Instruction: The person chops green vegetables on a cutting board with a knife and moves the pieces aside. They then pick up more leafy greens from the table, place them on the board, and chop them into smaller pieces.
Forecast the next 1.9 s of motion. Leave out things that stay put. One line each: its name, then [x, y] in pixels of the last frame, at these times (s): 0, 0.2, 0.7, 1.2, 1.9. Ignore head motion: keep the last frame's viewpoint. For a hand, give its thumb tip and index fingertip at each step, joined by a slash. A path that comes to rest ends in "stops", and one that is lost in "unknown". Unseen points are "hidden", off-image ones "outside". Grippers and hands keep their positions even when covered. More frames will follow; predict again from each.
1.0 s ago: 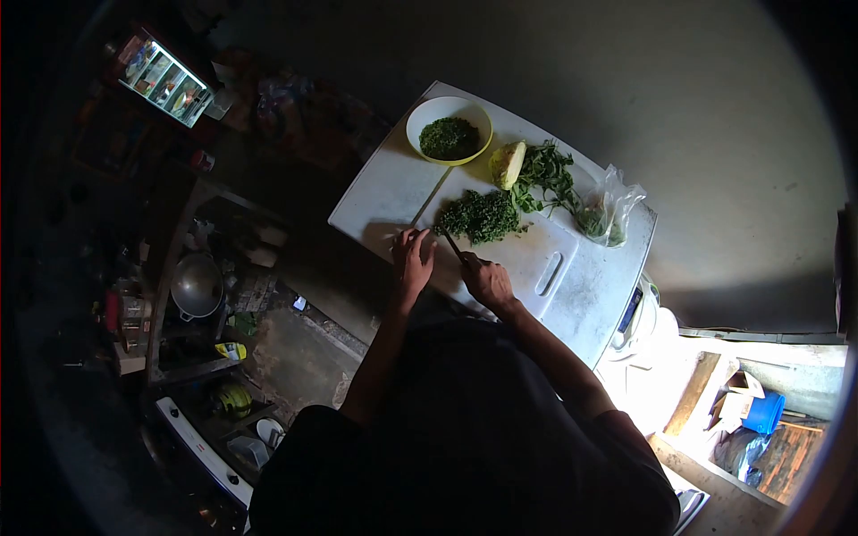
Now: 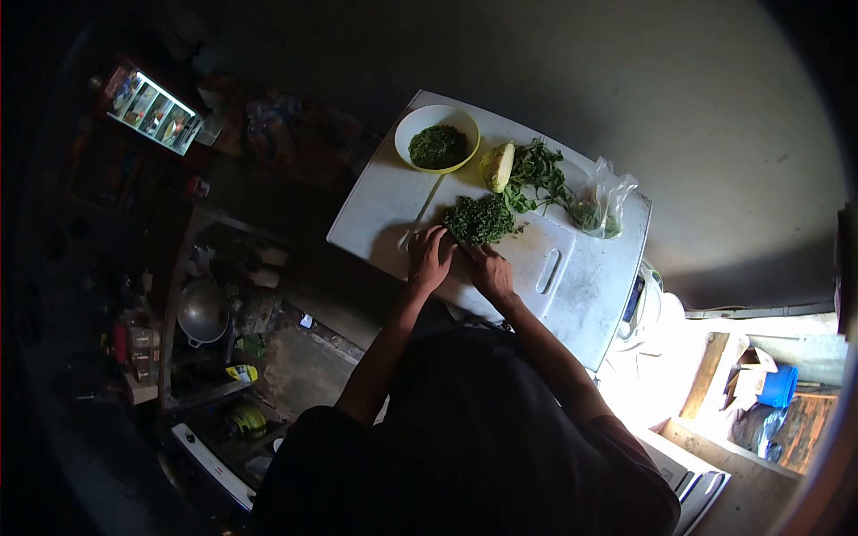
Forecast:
dark-handled kitchen knife: [466, 253] [475, 259] [504, 255] stops
left hand: [453, 244]/[445, 223] [451, 242]/[444, 225] [442, 232]/[440, 220] [467, 217]/[466, 213] [520, 190]/[518, 185]
right hand: [470, 258]/[465, 240] [474, 259]/[476, 248] [501, 257]/[510, 252] [514, 248]/[522, 252] [548, 210]/[550, 214]

